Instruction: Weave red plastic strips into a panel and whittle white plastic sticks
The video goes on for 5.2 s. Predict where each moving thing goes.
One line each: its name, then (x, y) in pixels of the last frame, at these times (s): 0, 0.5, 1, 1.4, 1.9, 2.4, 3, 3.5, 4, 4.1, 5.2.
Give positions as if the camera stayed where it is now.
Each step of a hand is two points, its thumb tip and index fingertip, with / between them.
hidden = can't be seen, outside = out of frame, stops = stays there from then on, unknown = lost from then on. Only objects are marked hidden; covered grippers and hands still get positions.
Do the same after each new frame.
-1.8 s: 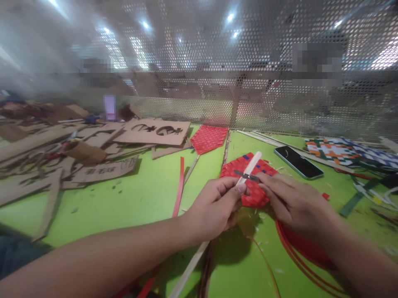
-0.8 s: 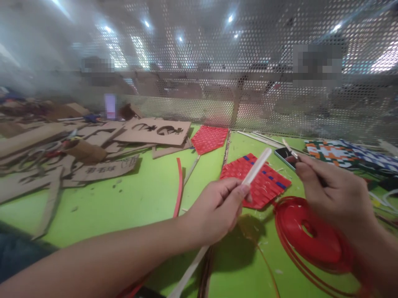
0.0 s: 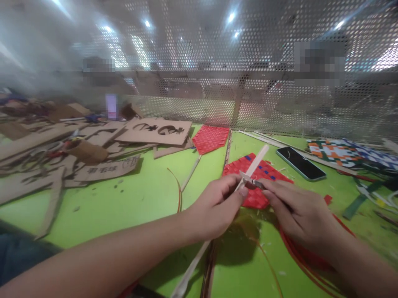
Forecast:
flat white stick: (243, 182) (246, 184) (245, 185) (250, 178) (247, 175) stops
small metal knife: (257, 185) (288, 171) (282, 164) (282, 170) (257, 187) (255, 185) (254, 183) stops
left hand: (255, 186)/(252, 199) (256, 190)/(257, 203) (258, 193)/(254, 210) (256, 185)/(263, 191) (249, 184)/(250, 202) (249, 185)/(249, 203) (250, 185)/(247, 204) (249, 186)/(247, 203) (245, 185)/(245, 201) (245, 185)/(244, 201) (244, 186)/(249, 201)
right hand: (268, 196)/(256, 187) (288, 181)/(278, 172) (288, 175)/(278, 167) (284, 178)/(276, 170) (266, 199)/(255, 190) (268, 198)/(258, 187) (266, 197)/(257, 184) (265, 199)/(256, 187) (260, 198)/(252, 183) stops

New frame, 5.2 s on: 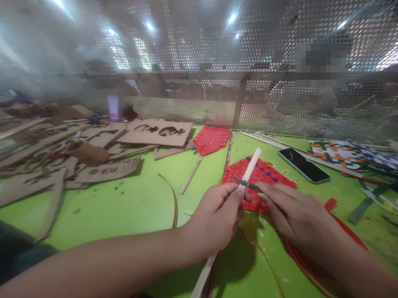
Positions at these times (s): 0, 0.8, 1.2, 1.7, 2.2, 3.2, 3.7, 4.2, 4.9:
flat white stick: (246, 176) (241, 171) (247, 177) (245, 176) (246, 178) (245, 177) (247, 180) (252, 182) (261, 204)
small metal knife: (253, 187) (253, 186) (253, 188) (253, 188) (253, 190) (269, 180) (267, 182) (265, 183) (297, 167)
left hand: (246, 189)/(251, 205) (243, 182)/(240, 201) (251, 188)/(246, 208) (246, 187)/(245, 204) (248, 189)/(247, 211) (249, 183)/(250, 199) (252, 187)/(249, 210) (255, 189)/(257, 208) (259, 211)/(257, 240)
right hand: (263, 199)/(254, 187) (265, 198)/(256, 187) (263, 200)/(253, 190) (265, 199)/(254, 189) (263, 202)/(253, 195) (272, 190)/(271, 208) unknown

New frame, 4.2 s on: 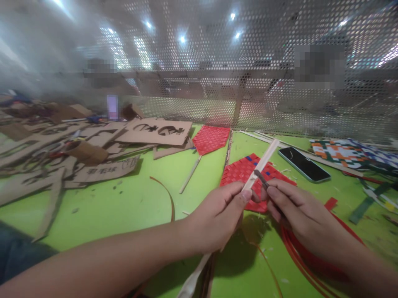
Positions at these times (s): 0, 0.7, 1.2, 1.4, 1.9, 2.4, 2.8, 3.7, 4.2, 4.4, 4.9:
flat white stick: (251, 182) (260, 204) (258, 201) (256, 200) (258, 202) (259, 202) (259, 204) (259, 204) (260, 205) (259, 205) (258, 198)
small metal knife: (264, 182) (297, 166) (285, 182) (288, 182) (287, 184) (288, 185) (287, 186) (286, 187) (286, 187) (285, 187) (286, 182)
left hand: (254, 189)/(256, 208) (258, 211)/(256, 241) (260, 202)/(250, 231) (259, 202)/(248, 231) (261, 203)/(244, 233) (262, 205)/(245, 235) (266, 206)/(244, 236) (262, 208)/(244, 234) (263, 207)/(245, 237) (263, 207)/(245, 236) (262, 200)/(242, 228)
right hand: (266, 192)/(267, 211) (295, 170)/(282, 163) (287, 187)/(274, 187) (290, 188)/(277, 188) (287, 191)/(274, 189) (287, 193)/(271, 187) (287, 194)/(270, 186) (286, 194)/(274, 189) (288, 196)/(271, 192) (286, 194)/(270, 191) (292, 191)/(276, 175)

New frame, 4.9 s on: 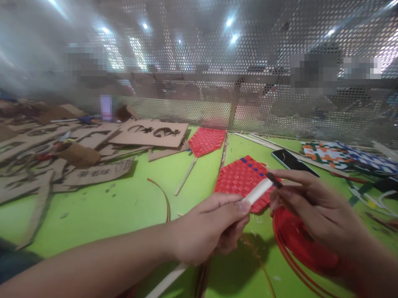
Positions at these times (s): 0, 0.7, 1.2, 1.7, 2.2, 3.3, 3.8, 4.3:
flat white stick: (251, 199) (250, 204) (250, 201) (251, 205) (249, 201) (255, 211) (255, 210) (260, 218)
small metal knife: (277, 183) (274, 186) (274, 184) (274, 189) (272, 182) (273, 202) (296, 196) (324, 188)
left hand: (255, 200)/(236, 228) (256, 205)/(236, 232) (251, 204)/(240, 236) (255, 207)/(239, 233) (252, 203)/(240, 235) (264, 215)/(256, 245) (261, 212)/(256, 240) (267, 222)/(257, 257)
right hand: (283, 191)/(268, 176) (281, 196)/(267, 180) (276, 191)/(266, 175) (282, 198)/(264, 183) (276, 191)/(262, 175) (274, 210)/(260, 212) unknown

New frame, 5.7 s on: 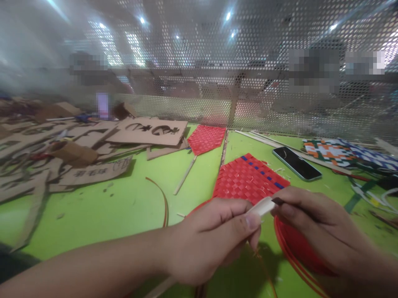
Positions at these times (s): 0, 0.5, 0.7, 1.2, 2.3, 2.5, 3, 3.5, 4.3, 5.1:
small metal knife: (279, 202) (278, 205) (278, 207) (276, 195) (276, 197) (276, 201) (278, 204) (279, 187) (282, 190) (281, 193)
left hand: (263, 214)/(256, 248) (267, 217)/(251, 247) (269, 219)/(250, 250) (261, 210)/(259, 241) (268, 216)/(248, 244) (262, 218)/(249, 247) (264, 219)/(251, 249) (258, 205)/(251, 237) (260, 213)/(248, 241) (260, 215)/(247, 244)
right hand: (273, 206)/(265, 213) (273, 214)/(261, 216) (272, 217)/(264, 222) (272, 204)/(266, 209) (270, 208)/(262, 215) (270, 209)/(263, 218) (273, 210)/(271, 227) (277, 193)/(272, 199) (276, 198)/(272, 207) (275, 201)/(274, 213)

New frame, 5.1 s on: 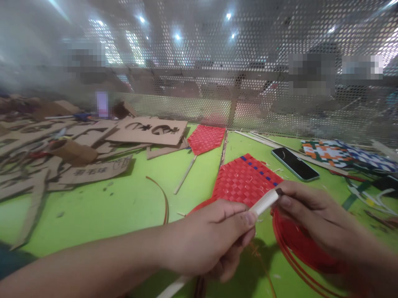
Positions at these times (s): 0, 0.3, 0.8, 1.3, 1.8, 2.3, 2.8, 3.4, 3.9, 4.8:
flat white stick: (256, 209) (257, 207) (256, 210) (256, 204) (252, 200) (254, 208) (253, 202) (252, 204) (254, 203) (256, 206)
small metal knife: (280, 193) (280, 189) (278, 194) (283, 185) (270, 183) (270, 194) (268, 185) (267, 189) (270, 190) (275, 192)
left hand: (259, 214)/(246, 242) (258, 212)/(246, 241) (258, 215)/(245, 243) (259, 205)/(252, 238) (255, 205)/(262, 229) (259, 213)/(253, 237) (257, 208)/(250, 234) (257, 209)/(250, 232) (259, 209)/(252, 233) (260, 212)/(252, 237)
right hand: (273, 200)/(272, 212) (273, 197)/(272, 209) (273, 204)/(270, 213) (280, 192)/(272, 203) (278, 200)/(267, 177) (287, 205)/(273, 192) (273, 200)/(268, 181) (275, 201)/(269, 187) (277, 200)/(268, 186) (276, 202)/(271, 190)

